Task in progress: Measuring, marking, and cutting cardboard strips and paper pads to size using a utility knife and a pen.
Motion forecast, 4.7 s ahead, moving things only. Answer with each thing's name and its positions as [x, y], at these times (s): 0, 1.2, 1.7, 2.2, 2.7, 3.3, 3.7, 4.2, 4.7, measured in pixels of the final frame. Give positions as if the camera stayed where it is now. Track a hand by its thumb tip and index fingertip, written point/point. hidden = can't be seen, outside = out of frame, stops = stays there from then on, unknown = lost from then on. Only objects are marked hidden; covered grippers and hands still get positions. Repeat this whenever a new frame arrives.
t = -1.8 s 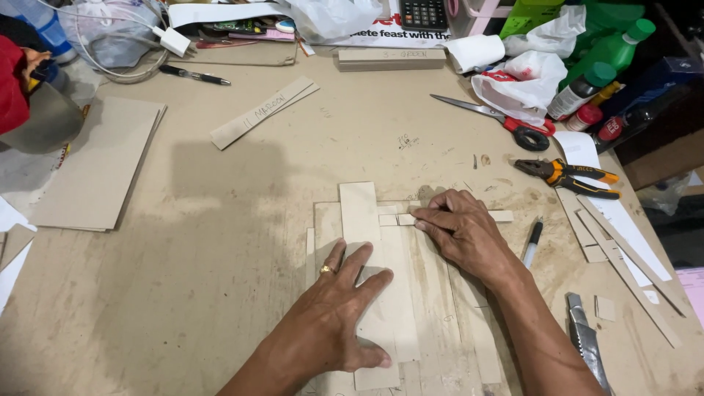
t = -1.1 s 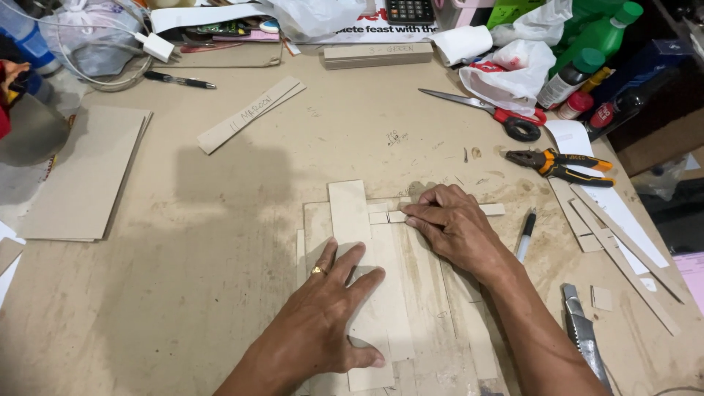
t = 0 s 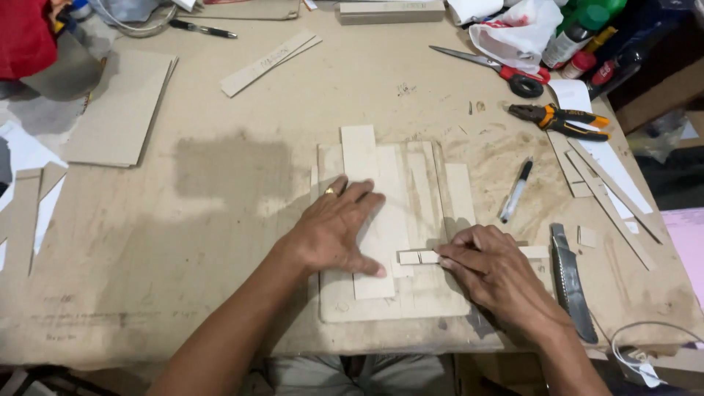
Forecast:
narrow cardboard measuring strip with black marks: [473, 255] [464, 258] [463, 257] [463, 257] [468, 231] [442, 155] stops
left hand: [375, 278]/[381, 202] [381, 275]/[383, 202] [377, 275]/[383, 202] [379, 274]/[383, 202] [381, 274]/[380, 195] [387, 276]/[380, 183] [386, 275]/[387, 187] stops
right hand: [443, 264]/[435, 257] [432, 264]/[424, 256] [431, 265]/[422, 256] [429, 265]/[422, 258] [438, 240]/[432, 230] [417, 159]/[408, 152] stops

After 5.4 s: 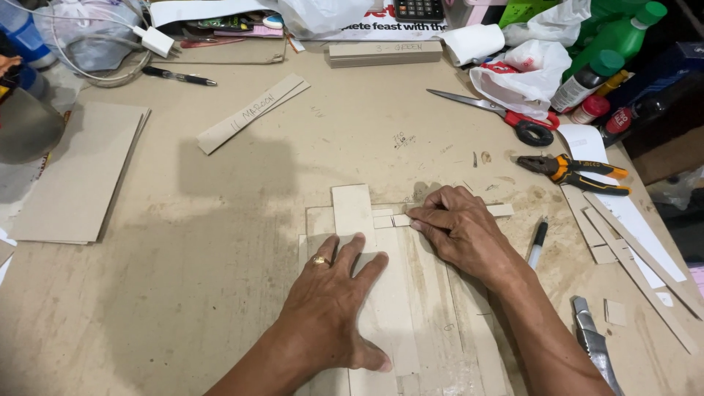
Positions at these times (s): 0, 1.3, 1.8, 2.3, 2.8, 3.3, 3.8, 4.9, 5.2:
narrow cardboard measuring strip with black marks: [443, 217] [443, 216] [480, 317] [475, 343] [476, 346] [477, 344] [511, 324] [623, 301] [623, 301]
black utility knife: [592, 343] [592, 343] [592, 343] [592, 343] [592, 343] [592, 343] [592, 343] [563, 380] [463, 323]
left hand: [387, 375]/[384, 257] [389, 373]/[374, 248] [380, 373]/[373, 255] [379, 380]/[373, 259] [381, 376]/[374, 258] [382, 377]/[376, 258] [387, 376]/[376, 256] [375, 356]/[369, 254] [374, 361]/[368, 251]
right hand: [414, 224]/[403, 212] [414, 224]/[404, 212] [450, 337]/[442, 320] [441, 357]/[432, 345] [438, 357]/[430, 344] [439, 355]/[432, 342] [495, 323]/[487, 314] outside/[560, 386] [452, 366]/[463, 318]

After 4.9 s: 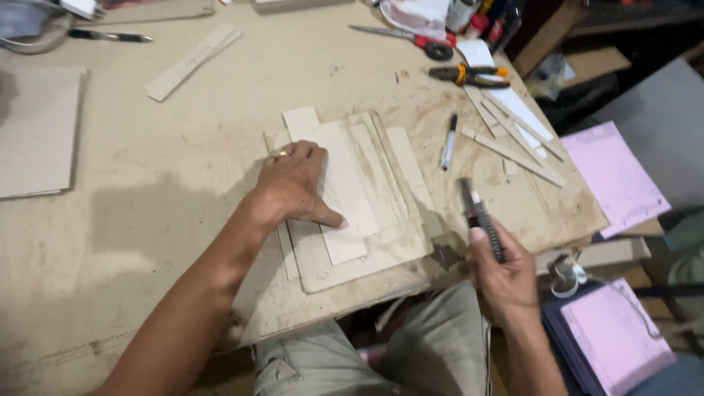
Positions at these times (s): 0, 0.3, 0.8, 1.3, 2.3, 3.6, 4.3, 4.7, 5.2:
black utility knife: [482, 222] [405, 201] [339, 149] [334, 142] [359, 223] [333, 143] [346, 190] [378, 265] [362, 167]
right hand: [475, 233]/[475, 215] [398, 214]/[402, 185] [343, 164]/[342, 139] [338, 155]/[337, 136] [370, 250]/[363, 209] [340, 157]/[337, 132] [353, 204]/[349, 181] [391, 299]/[382, 257] [371, 190]/[369, 158]

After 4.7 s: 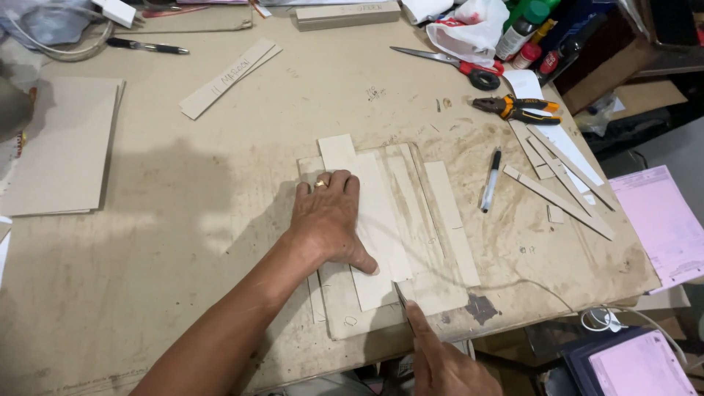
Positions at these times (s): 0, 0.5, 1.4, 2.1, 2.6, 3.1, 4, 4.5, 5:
black utility knife: [407, 310] [400, 205] [363, 174] [408, 315] [402, 215] [368, 179] [437, 256] [461, 273] [496, 257]
medium cardboard strip (10 MAROON): [384, 217] [384, 217] [384, 217] [384, 217] [384, 217] [384, 217] [384, 217] [410, 265] [355, 293]
left hand: [374, 278]/[353, 197] [376, 276]/[356, 193] [374, 276]/[353, 193] [376, 278]/[355, 201] [375, 279]/[356, 197] [373, 277]/[354, 198] [376, 281]/[354, 198] [386, 265]/[367, 220] [325, 294]/[345, 297]
right hand: [419, 348]/[413, 304] [408, 234]/[407, 196] [373, 187]/[366, 168] [419, 348]/[414, 306] [411, 243]/[410, 204] [373, 195]/[369, 168] [404, 282]/[433, 226] [408, 288]/[429, 244] [489, 252]/[495, 234]

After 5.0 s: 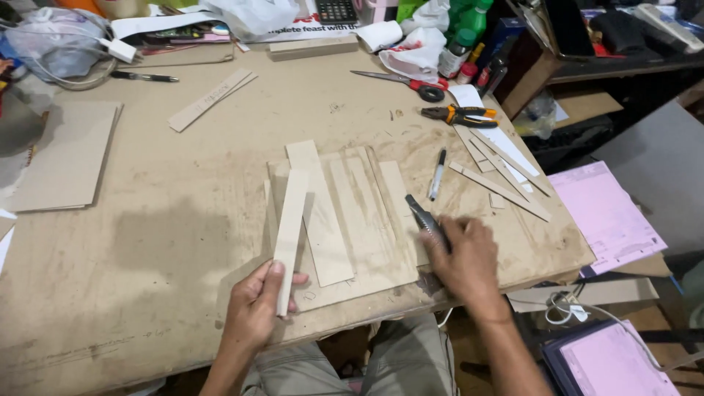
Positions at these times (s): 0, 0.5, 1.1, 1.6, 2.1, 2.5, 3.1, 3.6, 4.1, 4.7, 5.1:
gray pen with black grip: [437, 175] [454, 143] [424, 249] [376, 229] [369, 234] [350, 248] [341, 249] [341, 247] [368, 228] [359, 234] [360, 229]
medium cardboard strip (10 MAROON): [290, 241] [316, 242] [323, 255] [320, 260] [318, 264] [324, 255] [317, 263] stops
left hand: [281, 264]/[303, 271] [293, 287]/[295, 259] [307, 294]/[307, 286] [307, 290]/[305, 277] [307, 289]/[307, 280] [306, 290]/[296, 266] [295, 302]/[284, 276] [297, 301]/[286, 281] [297, 304]/[286, 284] [296, 305]/[294, 287] [299, 305]/[293, 283]
right hand: [429, 228]/[438, 215] [448, 170]/[441, 147] [397, 227]/[390, 219] [344, 244]/[337, 244] [338, 247]/[335, 250] [317, 268]/[312, 270] [311, 265]/[306, 271] [316, 268]/[310, 272] [335, 244]/[333, 249] [332, 249]/[327, 252] [333, 242]/[332, 249]

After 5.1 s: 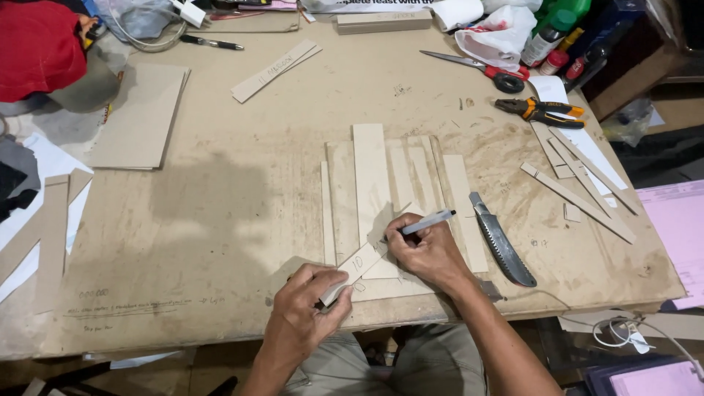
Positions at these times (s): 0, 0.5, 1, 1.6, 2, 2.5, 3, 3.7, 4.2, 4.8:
gray pen with black grip: [421, 224] [425, 220] [428, 219] [433, 212] [439, 209] [440, 208] [507, 245] [506, 255] stops
medium cardboard strip (10 MAROON): [368, 254] [369, 253] [369, 254] [369, 254] [371, 252] [371, 253] [360, 226] [275, 69] [267, 56] [281, 63]
left hand: [351, 295]/[347, 272] [352, 296]/[348, 273] [351, 295]/[348, 272] [350, 294]/[348, 274] [351, 294]/[348, 274] [350, 294]/[348, 274] [326, 268]/[322, 249] [264, 99]/[230, 64] [246, 78]/[231, 60] [257, 91]/[249, 67]
right hand: [391, 235]/[389, 242] [396, 234]/[389, 238] [399, 231]/[393, 234] [402, 224]/[397, 232] [405, 223]/[401, 232] [409, 221]/[404, 227] [457, 242]/[451, 249] [467, 251]/[461, 254] stops

